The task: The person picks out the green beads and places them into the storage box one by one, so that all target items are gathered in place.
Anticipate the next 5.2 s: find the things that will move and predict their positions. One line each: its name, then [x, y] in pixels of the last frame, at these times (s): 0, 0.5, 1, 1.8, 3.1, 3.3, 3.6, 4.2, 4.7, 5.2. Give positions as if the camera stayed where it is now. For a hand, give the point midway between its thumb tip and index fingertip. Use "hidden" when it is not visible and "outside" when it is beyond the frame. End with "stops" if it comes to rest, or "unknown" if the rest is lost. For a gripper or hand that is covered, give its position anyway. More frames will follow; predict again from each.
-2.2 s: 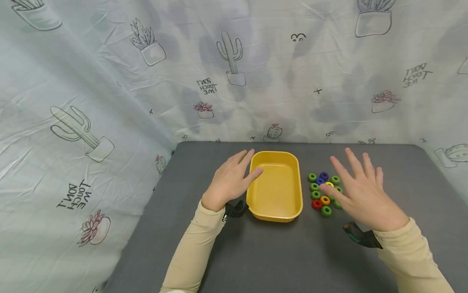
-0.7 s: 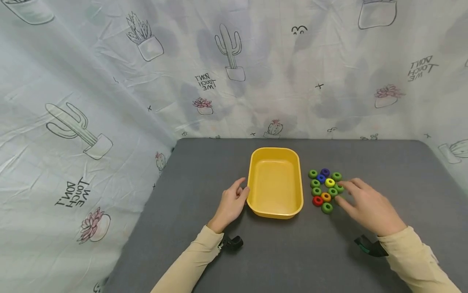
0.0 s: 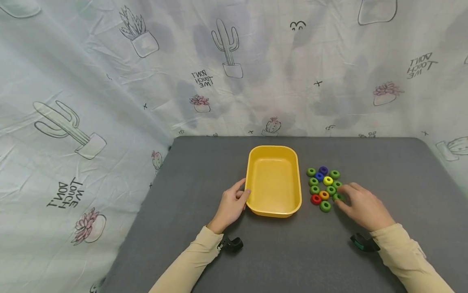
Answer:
green ring bead: [337, 197] [337, 197] [337, 195] [319, 183] [267, 164] [264, 166] [260, 167] stops
right hand: [335, 200] [334, 200] [335, 199] [315, 185] [263, 166] [260, 167] [257, 169] [255, 168] [257, 165] [265, 165]

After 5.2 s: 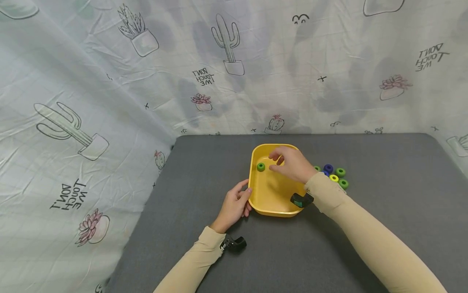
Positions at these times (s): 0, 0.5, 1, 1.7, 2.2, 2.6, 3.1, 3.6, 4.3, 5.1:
green ring bead: [344, 184] [344, 184] [344, 184] [344, 184] [344, 183] [344, 185] [345, 184] [345, 184] [341, 177] [313, 166]
right hand: [268, 164] [298, 171] [331, 178] [346, 182] [342, 184] [342, 185] [343, 185] [343, 185] [339, 178] [310, 167]

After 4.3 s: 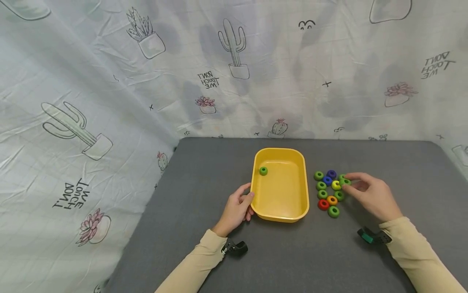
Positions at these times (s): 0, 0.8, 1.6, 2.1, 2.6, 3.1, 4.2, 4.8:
green ring bead: [345, 183] [317, 171] [290, 163] [280, 160] [273, 164] [271, 167] stops
right hand: [343, 183] [313, 172] [289, 164] [277, 160] [270, 164] stops

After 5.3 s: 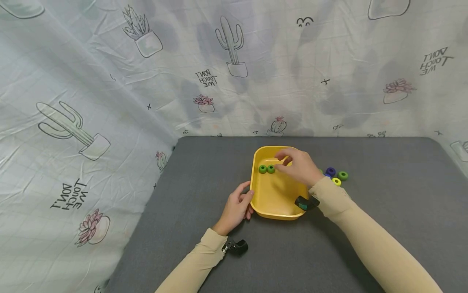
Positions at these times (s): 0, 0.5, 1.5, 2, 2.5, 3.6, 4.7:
right hand: [274, 163] [285, 169] [313, 174] [331, 168] [342, 165] [342, 172] [341, 176]

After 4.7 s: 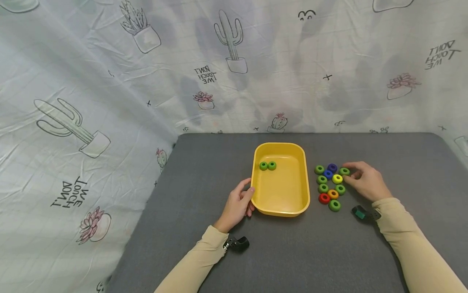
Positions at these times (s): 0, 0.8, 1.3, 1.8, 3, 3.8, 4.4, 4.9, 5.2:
green ring bead: [344, 172] [347, 171] [349, 170] [343, 168] [317, 174] [288, 167] [274, 163] [268, 165] [265, 166]
right hand: [343, 172] [343, 172] [346, 170] [341, 168] [314, 175] [287, 169] [272, 164] [265, 167] [262, 169]

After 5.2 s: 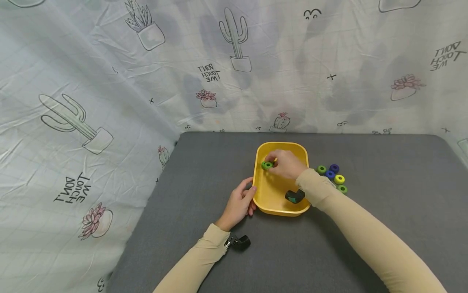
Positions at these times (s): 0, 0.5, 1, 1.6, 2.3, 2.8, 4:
right hand: [265, 168] [262, 171] [261, 171] [263, 169] [275, 166] [289, 172] [327, 189]

